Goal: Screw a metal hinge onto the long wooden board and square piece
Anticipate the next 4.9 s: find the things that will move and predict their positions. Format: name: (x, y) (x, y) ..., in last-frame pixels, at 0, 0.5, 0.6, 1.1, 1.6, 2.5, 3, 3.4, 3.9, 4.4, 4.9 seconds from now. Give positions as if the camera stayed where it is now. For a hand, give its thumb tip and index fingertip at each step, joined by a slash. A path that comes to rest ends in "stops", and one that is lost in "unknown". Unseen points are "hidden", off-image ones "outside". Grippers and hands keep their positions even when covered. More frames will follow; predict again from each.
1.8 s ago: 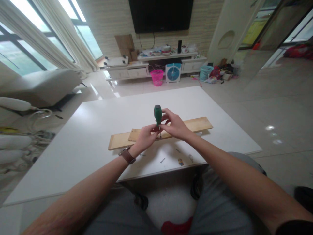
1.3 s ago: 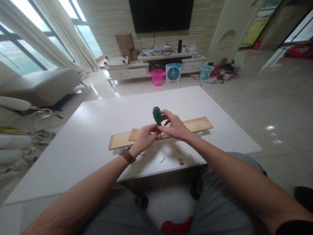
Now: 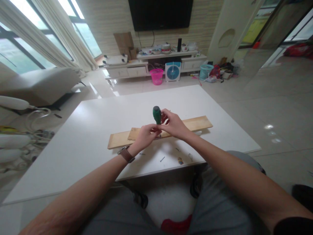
green-handled screwdriver: (157, 119) (161, 119) (160, 120) (157, 118) (158, 120) (159, 118) (166, 114) (172, 124) (175, 135) (174, 135) (174, 131)
left hand: (160, 130)/(161, 132) (161, 132)/(161, 132) (161, 132)/(160, 133) (160, 131)/(161, 132) (161, 131)/(158, 134) (160, 132)/(161, 132) (154, 134)/(159, 130) stops
right hand: (156, 127)/(158, 119) (156, 127)/(161, 121) (155, 127)/(160, 121) (158, 126)/(157, 117) (155, 128)/(159, 119) (157, 126)/(160, 120) (163, 120)/(164, 115) (173, 131)/(172, 127) (179, 141)/(177, 137) (179, 140)/(175, 137) (177, 137)/(174, 133)

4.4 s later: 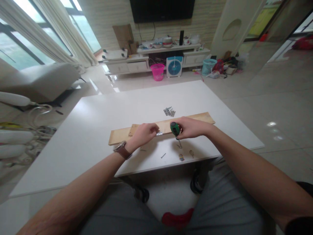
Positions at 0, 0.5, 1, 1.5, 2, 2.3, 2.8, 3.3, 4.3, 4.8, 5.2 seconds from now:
green-handled screwdriver: (176, 131) (176, 127) (179, 115) (182, 108) (183, 108) (183, 108) (165, 101) (154, 106) (152, 111) (150, 112) (149, 112)
small metal screw: (180, 147) (179, 149) (171, 145) (166, 138) (166, 137) (166, 136) (161, 132) (155, 132) (155, 133) stops
left hand: (154, 132)/(159, 133) (154, 132)/(159, 133) (161, 141)/(167, 138) (169, 142)/(170, 141) (168, 140)/(167, 143) (168, 139)/(166, 143) (164, 132)/(161, 136) (156, 131)/(155, 132) (155, 133)/(153, 134) (142, 123)/(147, 115) (148, 122)/(146, 109)
right hand: (180, 136)/(177, 133) (178, 133)/(176, 129) (175, 123)/(177, 113) (174, 116)/(179, 104) (175, 116)/(180, 103) (174, 115)/(181, 103) (159, 109)/(163, 97) (151, 112)/(156, 102) (148, 119)/(152, 107) (148, 120)/(149, 107) (146, 119)/(150, 108)

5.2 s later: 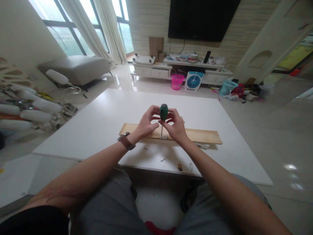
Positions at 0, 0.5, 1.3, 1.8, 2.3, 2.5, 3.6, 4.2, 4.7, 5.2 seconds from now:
left hand: (159, 124)/(161, 113) (167, 119)/(164, 111) (165, 129)/(164, 127) (166, 128)/(166, 126) (165, 127)/(165, 124) (165, 128)/(165, 122) (165, 128)/(164, 124) (164, 129)/(164, 121) stops

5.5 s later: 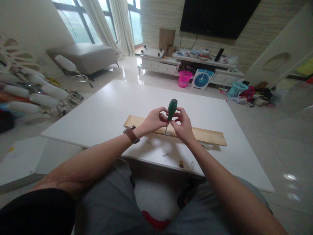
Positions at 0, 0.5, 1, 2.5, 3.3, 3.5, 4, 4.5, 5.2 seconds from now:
green-handled screwdriver: (171, 113) (170, 113) (171, 114) (172, 114) (172, 114) (172, 114) (173, 114) (174, 114) (178, 115)
left hand: (169, 125)/(170, 115) (167, 124)/(170, 116) (169, 125)/(170, 116) (166, 125)/(171, 118) (157, 132)/(164, 132) (156, 132)/(163, 133) (157, 127)/(161, 126) (158, 126)/(160, 129) (164, 127)/(165, 128)

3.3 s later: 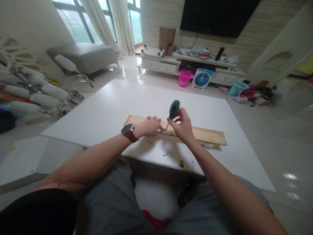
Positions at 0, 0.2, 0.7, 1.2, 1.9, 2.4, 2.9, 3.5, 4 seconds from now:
green-handled screwdriver: (173, 114) (173, 113) (173, 114) (174, 114) (178, 114) stops
left hand: (157, 132)/(165, 131) (156, 132)/(163, 132) (157, 126)/(162, 126) (158, 125)/(160, 128) (164, 127)/(165, 128) (164, 128)/(166, 130) (167, 123)/(164, 121) (184, 153)/(182, 149) (182, 162)/(184, 154)

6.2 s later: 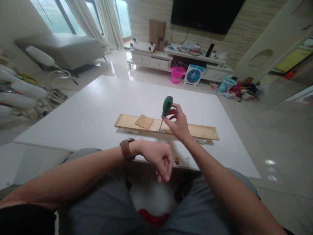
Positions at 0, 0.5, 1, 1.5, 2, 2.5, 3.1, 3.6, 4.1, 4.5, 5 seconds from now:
left hand: (174, 182)/(168, 182) (162, 127)/(158, 126) (167, 118)/(164, 112) (166, 116)/(166, 106) (165, 116)/(164, 106) (167, 118)/(166, 108) (167, 119)/(165, 110) (164, 116)/(164, 107) (166, 119)/(165, 110) (166, 118)/(164, 109) (164, 116)/(166, 106)
right hand: (162, 117)/(167, 106) (159, 117)/(165, 109) (159, 119)/(163, 111) (160, 121)/(160, 114) (161, 123)/(161, 114) (160, 123)/(161, 116) (160, 123)/(160, 117) (161, 123)/(159, 116) (159, 125)/(159, 117) (160, 123)/(159, 116) (161, 123)/(159, 113)

